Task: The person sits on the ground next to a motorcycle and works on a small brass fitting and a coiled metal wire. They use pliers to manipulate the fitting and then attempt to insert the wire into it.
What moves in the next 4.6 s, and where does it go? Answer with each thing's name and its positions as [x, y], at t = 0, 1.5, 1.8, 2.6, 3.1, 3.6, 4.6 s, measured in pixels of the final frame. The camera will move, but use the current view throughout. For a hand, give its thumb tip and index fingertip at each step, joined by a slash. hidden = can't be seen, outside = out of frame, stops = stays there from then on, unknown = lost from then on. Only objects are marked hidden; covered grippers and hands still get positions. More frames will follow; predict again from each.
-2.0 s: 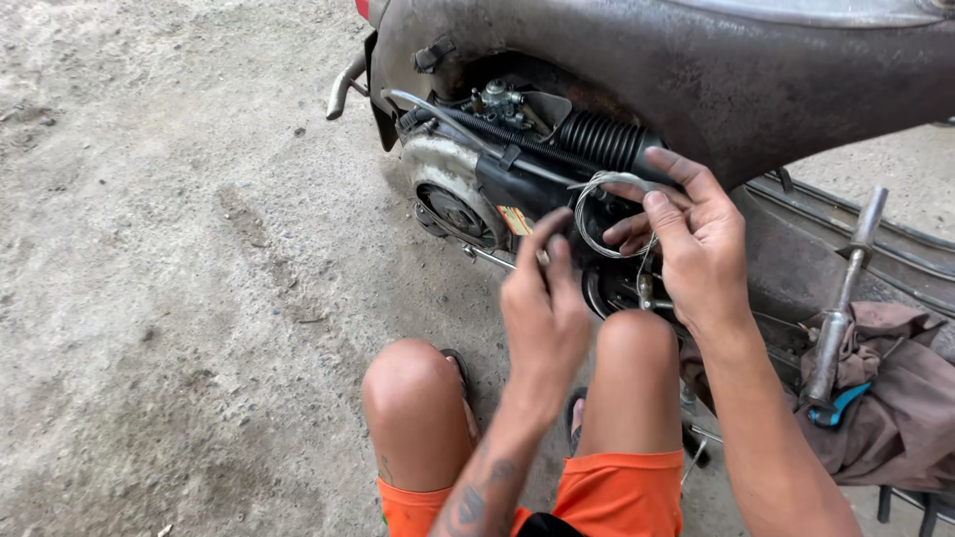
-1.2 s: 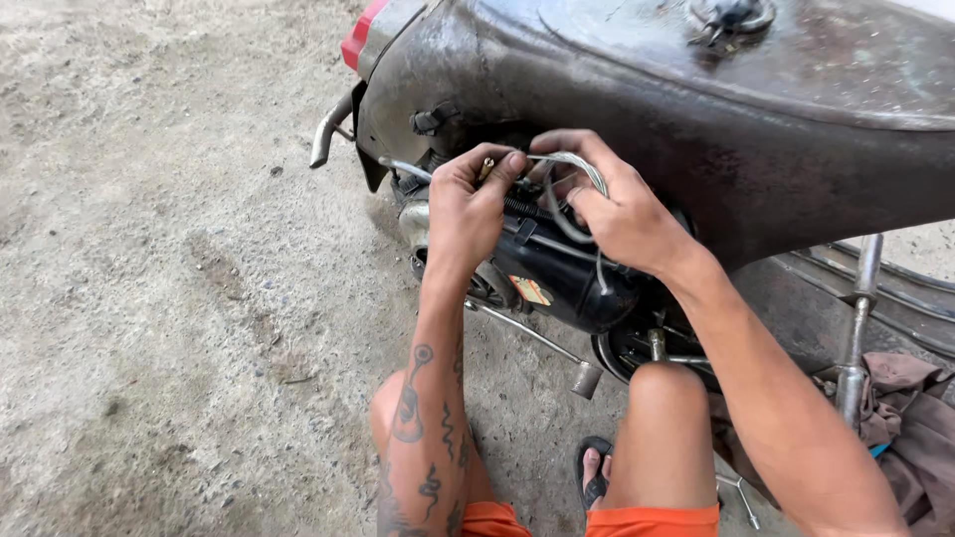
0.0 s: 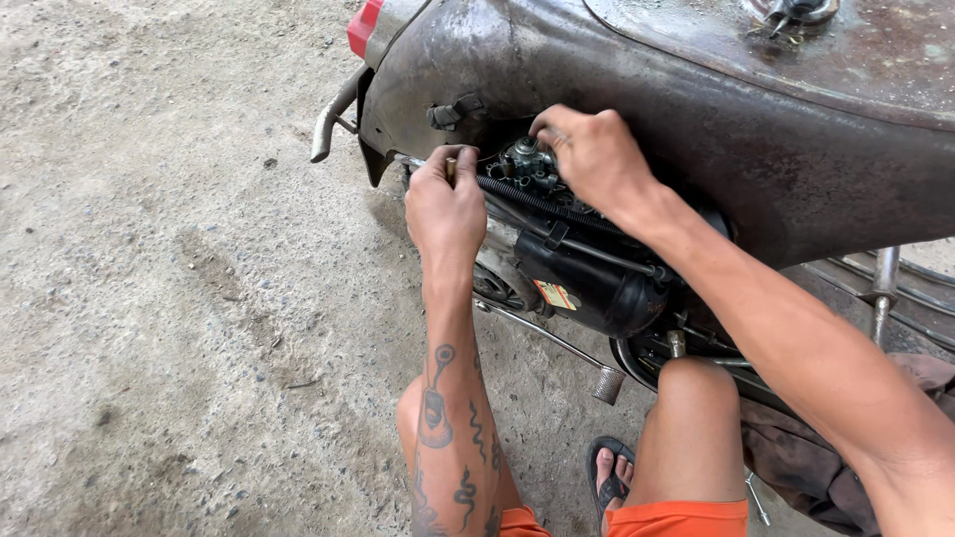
left hand: [464, 152]/[474, 154] [470, 130]/[473, 105] [458, 122]/[458, 96] [460, 118]/[465, 102] [459, 120]/[464, 104] [457, 123]/[460, 107] [452, 127]/[457, 111]
right hand: [542, 133]/[538, 136] [527, 152]/[528, 142] [528, 147]/[528, 155] [522, 160]/[526, 170] [521, 163]/[514, 162] [532, 155]/[517, 147] [535, 159]/[505, 144]

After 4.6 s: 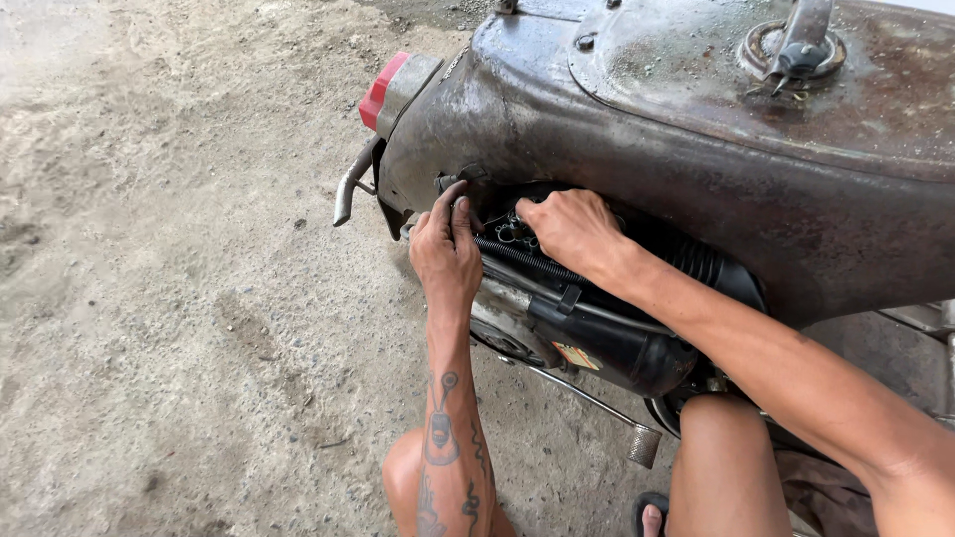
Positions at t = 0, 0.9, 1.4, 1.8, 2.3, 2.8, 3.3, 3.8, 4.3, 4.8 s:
coiled metal wire: hidden [712, 320] [855, 368] [849, 490] [835, 486] [846, 482] [843, 478] [824, 476] [837, 468] hidden
small brass fitting: hidden [597, 304] [690, 360] [747, 394] [803, 427] [852, 489] [832, 478] hidden hidden hidden
left hand: [461, 201]/[466, 185] [631, 306]/[639, 277] [592, 269]/[616, 293] [783, 375]/[786, 394] [791, 434]/[824, 428] [838, 494]/[834, 476] [824, 486]/[822, 474] [679, 419]/[674, 416] [676, 423]/[667, 428] [763, 444]/[752, 430]
right hand: [549, 216]/[518, 203] [723, 279]/[700, 279] [899, 329]/[869, 330] [862, 485]/[854, 485] [845, 485]/[862, 466] [860, 524]/[872, 500] [832, 494]/[838, 481] [828, 491]/[833, 485] [798, 464]/[802, 462] [844, 448]/[839, 442]

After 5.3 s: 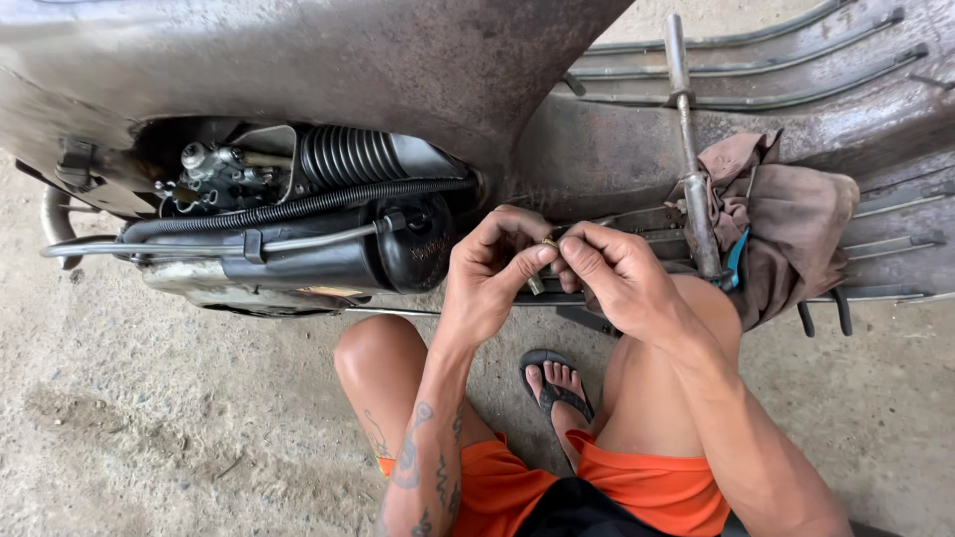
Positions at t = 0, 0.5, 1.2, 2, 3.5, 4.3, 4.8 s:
slim brass fitting: [549, 242] [562, 244] [560, 256] [570, 274] [670, 285] [693, 286] [725, 309]
black-handled pliers: [822, 309] [822, 309] [822, 309] [822, 309] [822, 309] [823, 313] [851, 383]
left hand: [555, 253]/[544, 238] [561, 241]/[565, 234] [548, 256]/[560, 262] [571, 276]/[579, 260] [666, 296]/[665, 289] [695, 298]/[695, 290] [731, 309]/[738, 306]
right hand: [568, 233]/[555, 261] [574, 234]/[559, 252] [569, 249]/[562, 281] [589, 269]/[581, 290] [708, 343]/[697, 344] [811, 324]/[813, 331] [796, 390]/[811, 398]

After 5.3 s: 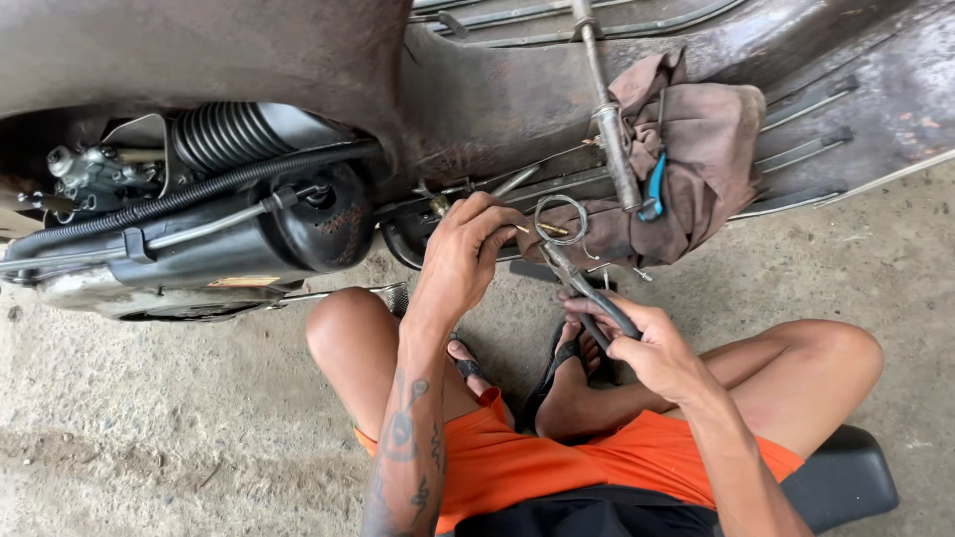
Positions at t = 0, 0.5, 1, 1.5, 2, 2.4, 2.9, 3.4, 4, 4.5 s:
slim brass fitting: [522, 228] [515, 234] [522, 235] [526, 226] [535, 225] [543, 224] [541, 225] [543, 227] [550, 234] hidden
black-handled pliers: [579, 283] [569, 276] [567, 277] [563, 272] [559, 279] [568, 280] stops
left hand: [513, 221]/[522, 219] [510, 226]/[519, 227] [518, 230]/[530, 227] [532, 214]/[554, 225] [529, 210]/[549, 222] [540, 204]/[571, 205] [533, 204]/[569, 206] [537, 209]/[571, 212] [548, 215]/[569, 220] [552, 207]/[566, 210]
right hand: [604, 356]/[560, 306] [599, 336]/[559, 290] [603, 333]/[561, 297] [575, 333]/[552, 313] [583, 331]/[559, 327] [581, 349]/[549, 304] [598, 341]/[566, 307] [595, 333]/[561, 306] [597, 350]/[570, 333] [595, 326]/[559, 298]

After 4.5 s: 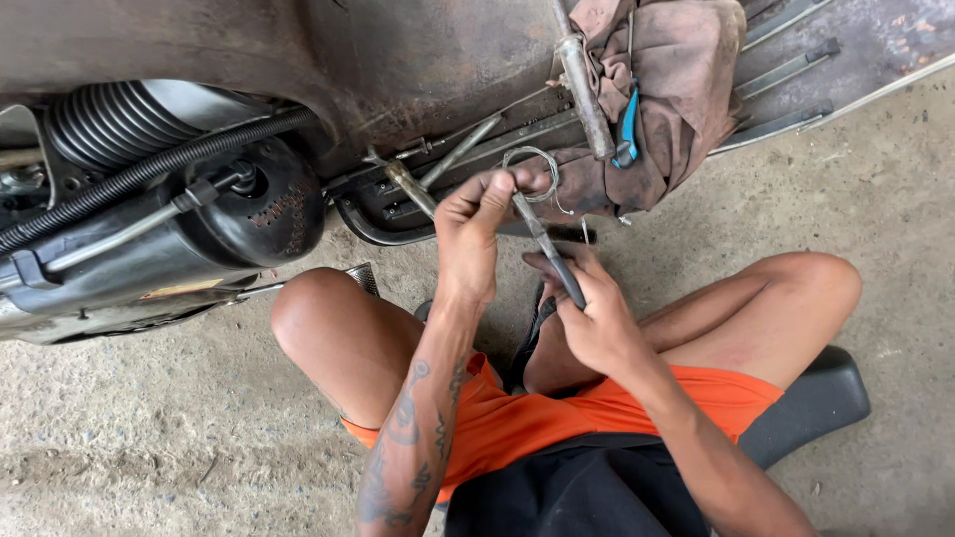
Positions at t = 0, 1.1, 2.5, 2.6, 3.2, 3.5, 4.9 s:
coiled metal wire: [530, 173] [530, 173] [530, 173] [530, 173] [530, 173] [521, 167] [560, 118]
slim brass fitting: hidden [500, 182] [533, 174] [551, 184] [511, 179] [499, 191] [449, 229]
black-handled pliers: [546, 246] [605, 235] [713, 137] stops
left hand: [511, 168]/[528, 168] [499, 194]/[520, 175] [535, 184]/[540, 182] [548, 190]/[559, 194] [521, 192]/[516, 148] [493, 191]/[493, 162] [441, 239]/[439, 222]
right hand: [572, 288]/[532, 264] [600, 291]/[574, 252] [643, 174]/[635, 153] [607, 186]/[590, 162] [545, 196]/[555, 189] [550, 188]/[559, 181] [558, 166]/[549, 166]

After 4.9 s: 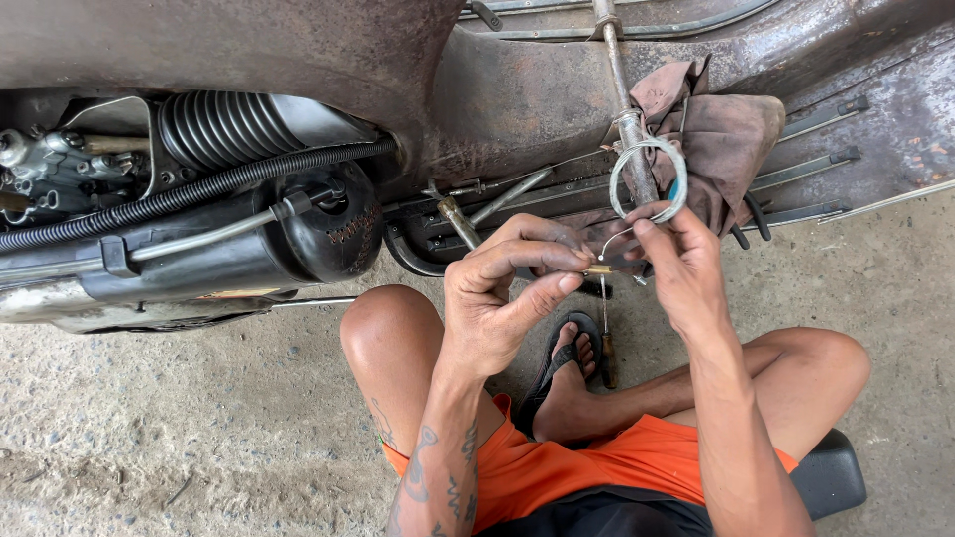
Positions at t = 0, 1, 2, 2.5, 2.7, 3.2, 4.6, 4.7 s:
coiled metal wire: [648, 182] [752, 353] [711, 320] [694, 311] [677, 302] [667, 321] [668, 311] [667, 307]
slim brass fitting: [595, 270] [579, 249] [612, 241] [632, 243] [631, 239] [619, 235] [639, 245] [650, 248]
left hand: [585, 279]/[586, 263] [564, 253]/[568, 248] [595, 226]/[598, 224] [622, 236]/[622, 224] [625, 241]/[627, 222] [623, 245]/[622, 231] [639, 251]/[645, 241] [650, 253]/[662, 238]
right hand: [638, 224]/[628, 223] [713, 314]/[698, 298] [679, 258]/[675, 252] [666, 253]/[663, 242] [667, 245]/[663, 235] [643, 256]/[638, 252] [642, 254]/[649, 256] [641, 253]/[642, 251]

